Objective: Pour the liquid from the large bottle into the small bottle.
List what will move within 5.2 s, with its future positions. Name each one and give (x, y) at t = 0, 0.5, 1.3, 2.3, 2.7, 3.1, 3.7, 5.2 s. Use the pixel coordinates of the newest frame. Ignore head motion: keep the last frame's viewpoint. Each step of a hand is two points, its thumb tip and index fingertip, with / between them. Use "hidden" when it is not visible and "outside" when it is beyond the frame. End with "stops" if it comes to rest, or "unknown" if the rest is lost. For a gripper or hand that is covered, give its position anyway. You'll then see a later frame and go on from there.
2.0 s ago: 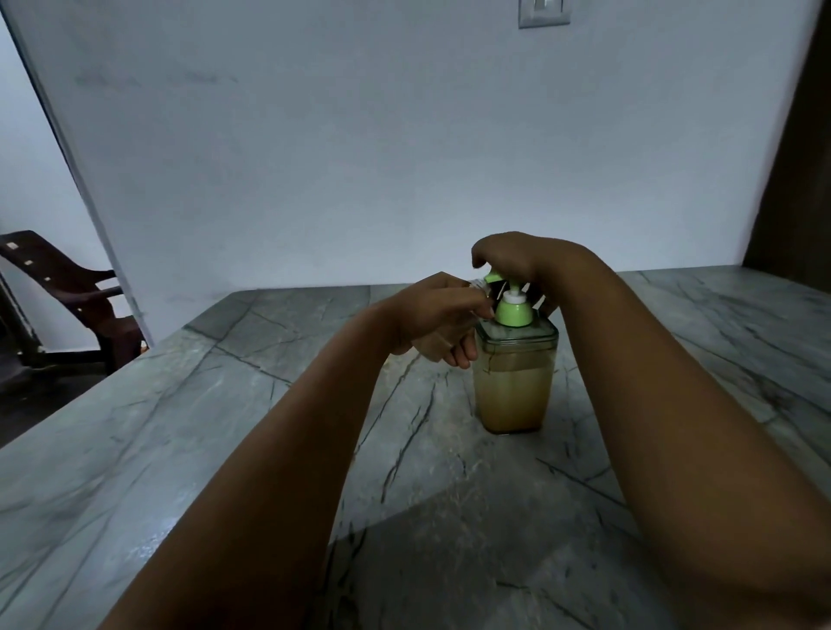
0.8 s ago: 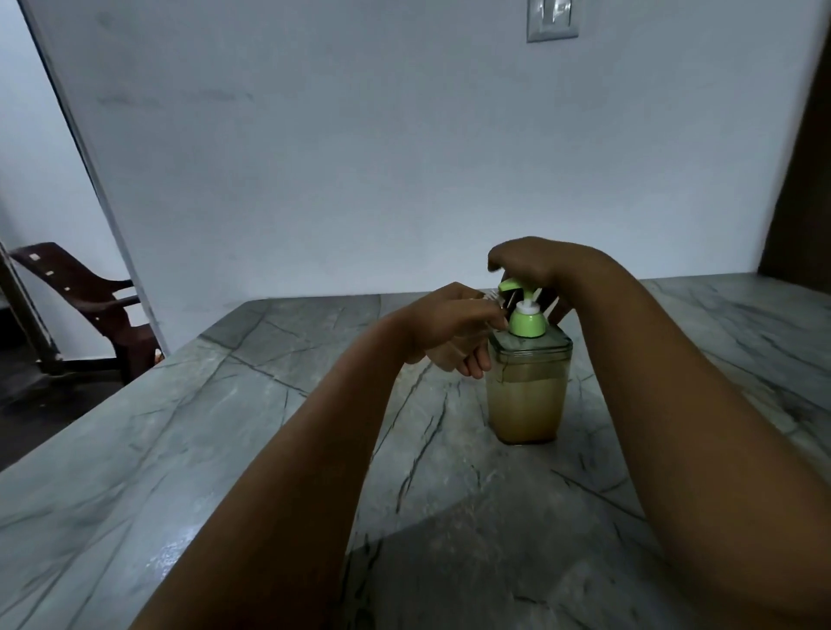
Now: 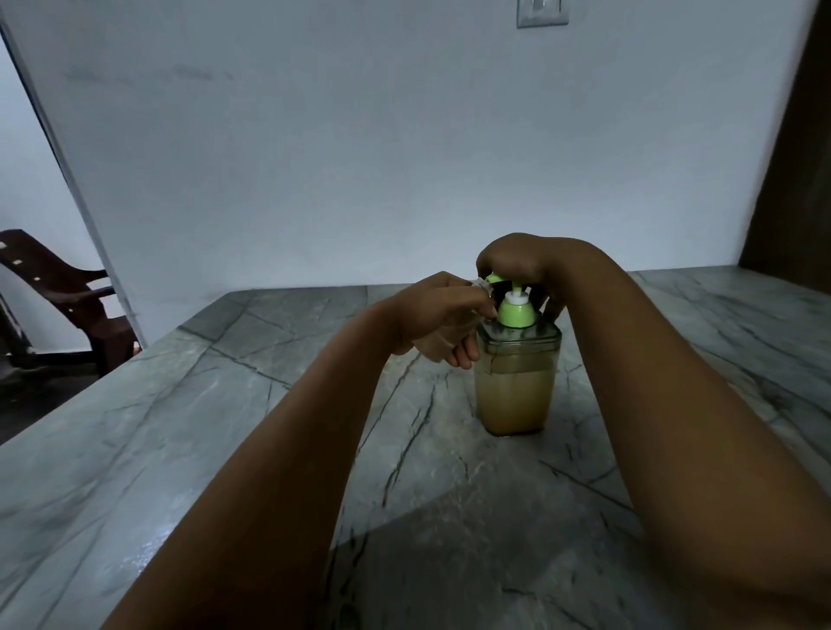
left hand: (486, 313)/(488, 334) (487, 312)/(487, 335) (489, 313)/(489, 336) (486, 309)/(484, 338) (483, 311)/(487, 336) (483, 310)/(487, 332) (484, 312)/(488, 333) (462, 288)/(481, 337)
right hand: (498, 273)/(497, 279) (481, 256)/(490, 272) (493, 276)/(494, 293) (487, 243)/(485, 272) (499, 276)/(497, 277) (501, 276)/(510, 295) (490, 280)/(492, 296) (480, 258)/(486, 281)

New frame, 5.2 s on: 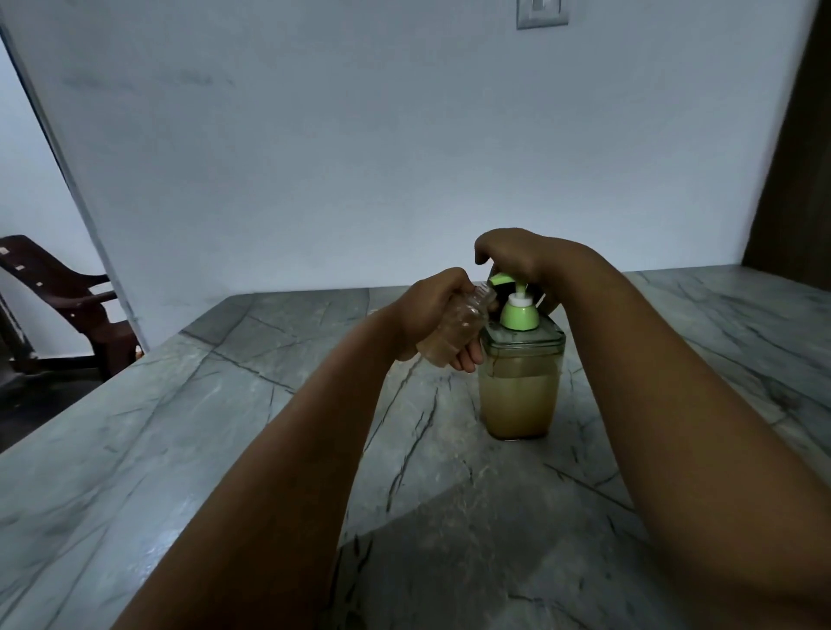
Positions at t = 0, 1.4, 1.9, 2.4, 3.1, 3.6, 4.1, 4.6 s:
right hand: (483, 259)/(490, 282) (499, 257)/(494, 274) (492, 262)/(491, 287) (498, 260)/(493, 280) (494, 274)/(502, 295) (503, 273)/(503, 290) (492, 270)/(493, 289) (483, 263)/(492, 285)

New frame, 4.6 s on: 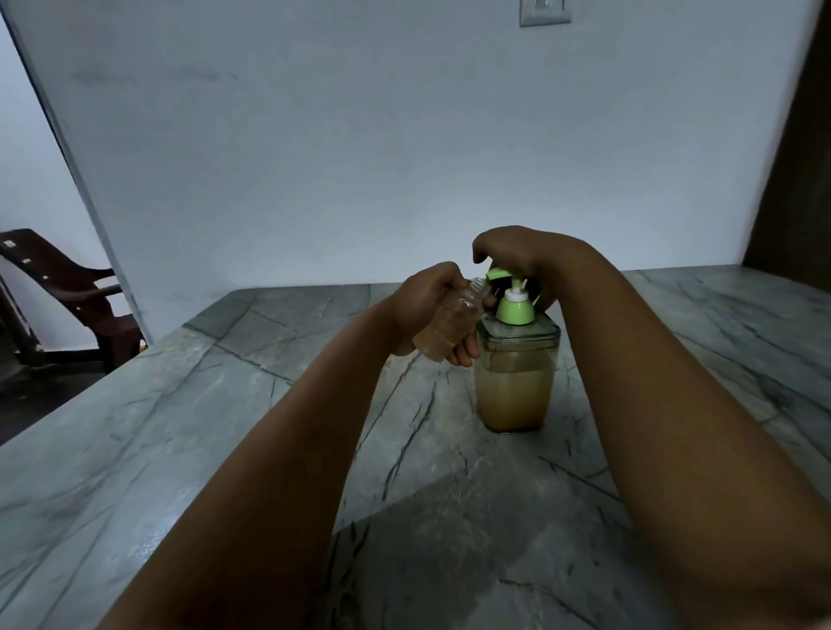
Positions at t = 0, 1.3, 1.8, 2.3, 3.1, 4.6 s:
right hand: (479, 259)/(488, 282) (480, 260)/(484, 266) (496, 249)/(489, 260) (495, 273)/(488, 290) (478, 249)/(485, 273) (481, 254)/(491, 275)

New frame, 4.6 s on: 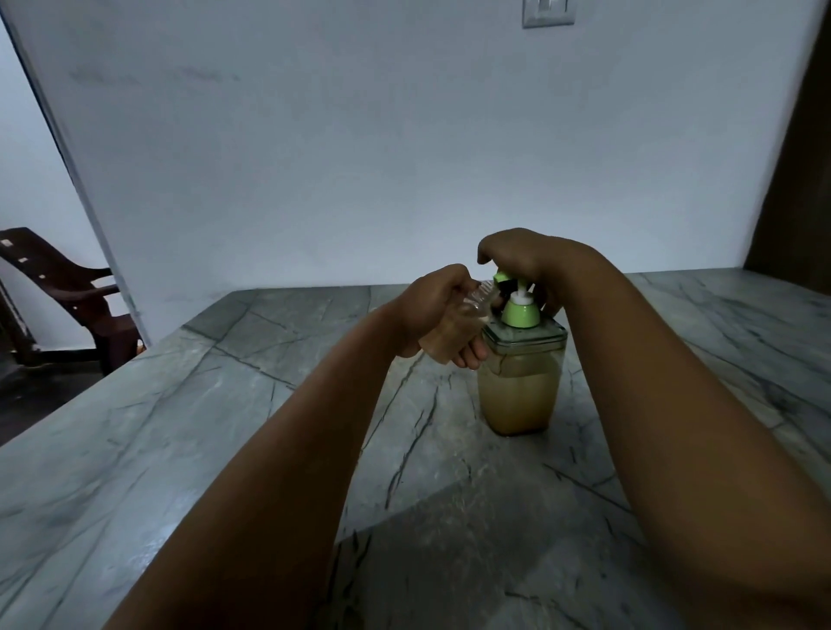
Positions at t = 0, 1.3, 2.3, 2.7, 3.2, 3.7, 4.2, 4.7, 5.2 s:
right hand: (487, 259)/(497, 280) (495, 270)/(501, 295) (487, 270)/(495, 294) (483, 267)/(495, 289) (495, 256)/(497, 283) (502, 282)/(502, 300) (499, 280)/(503, 296) (496, 282)/(498, 303) (516, 272)/(521, 298)

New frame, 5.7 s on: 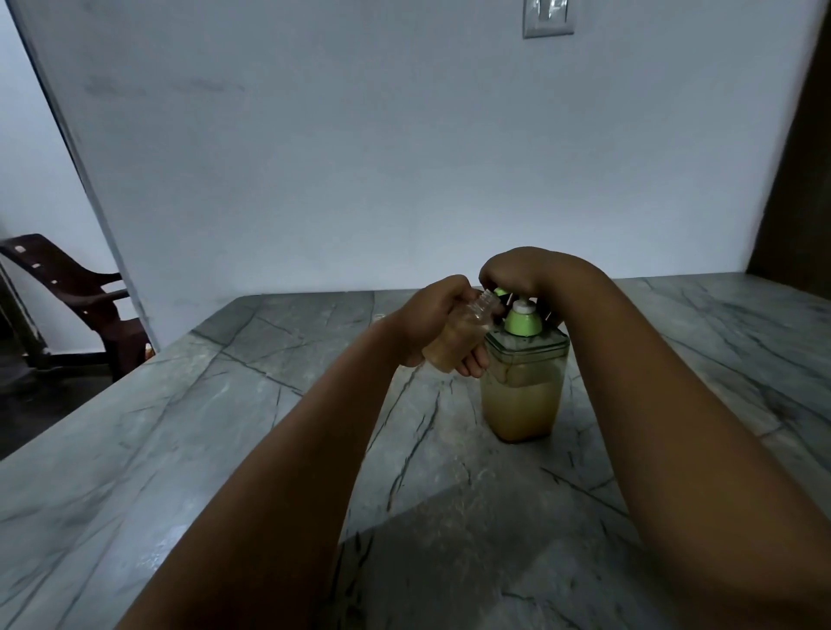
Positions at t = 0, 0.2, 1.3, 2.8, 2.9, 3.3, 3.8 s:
right hand: (499, 288)/(503, 310) (491, 270)/(496, 292) (499, 284)/(500, 300) (496, 284)/(496, 302) (490, 268)/(495, 290) (488, 279)/(495, 299) (487, 274)/(489, 294)

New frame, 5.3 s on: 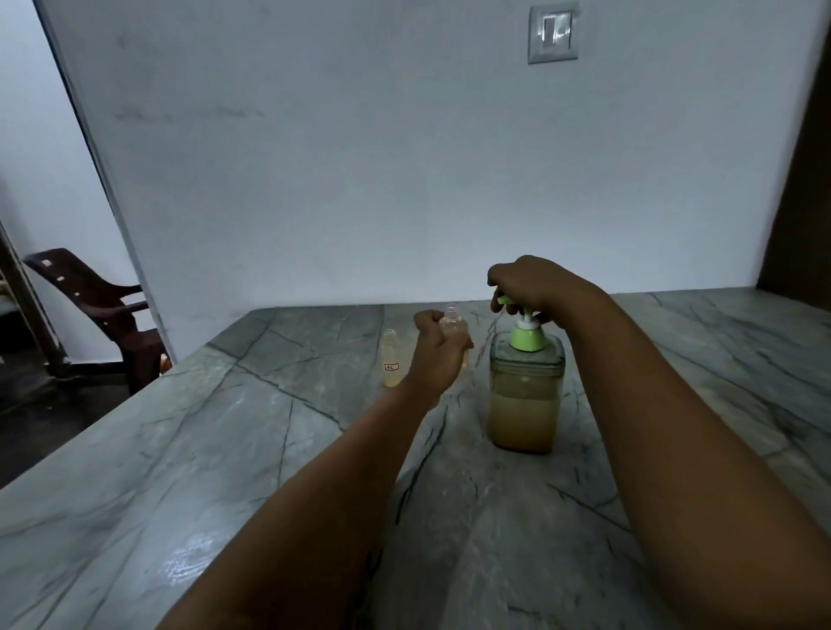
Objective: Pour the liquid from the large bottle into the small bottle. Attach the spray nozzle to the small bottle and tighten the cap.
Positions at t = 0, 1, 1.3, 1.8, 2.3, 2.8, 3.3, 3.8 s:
large soap bottle with green pump: (526, 386) (523, 384) (519, 382) (522, 380) (581, 300) (656, 302) (636, 335) (651, 342)
small clear unlabelled bottle: (453, 334) (449, 349) stops
left hand: (463, 331)/(447, 319) (472, 367)/(429, 334) (472, 342)/(429, 304) (482, 327)/(482, 340) (535, 247)/(581, 272) (635, 262)/(678, 278) (623, 287)/(620, 307) (544, 359)/(506, 326)
right hand: (497, 284)/(496, 313) (496, 248)/(489, 301) (527, 227)/(507, 268) (575, 316)/(563, 341) (632, 226)/(592, 246) (679, 251)/(653, 261) (655, 291)/(664, 294) (663, 409)/(675, 402)

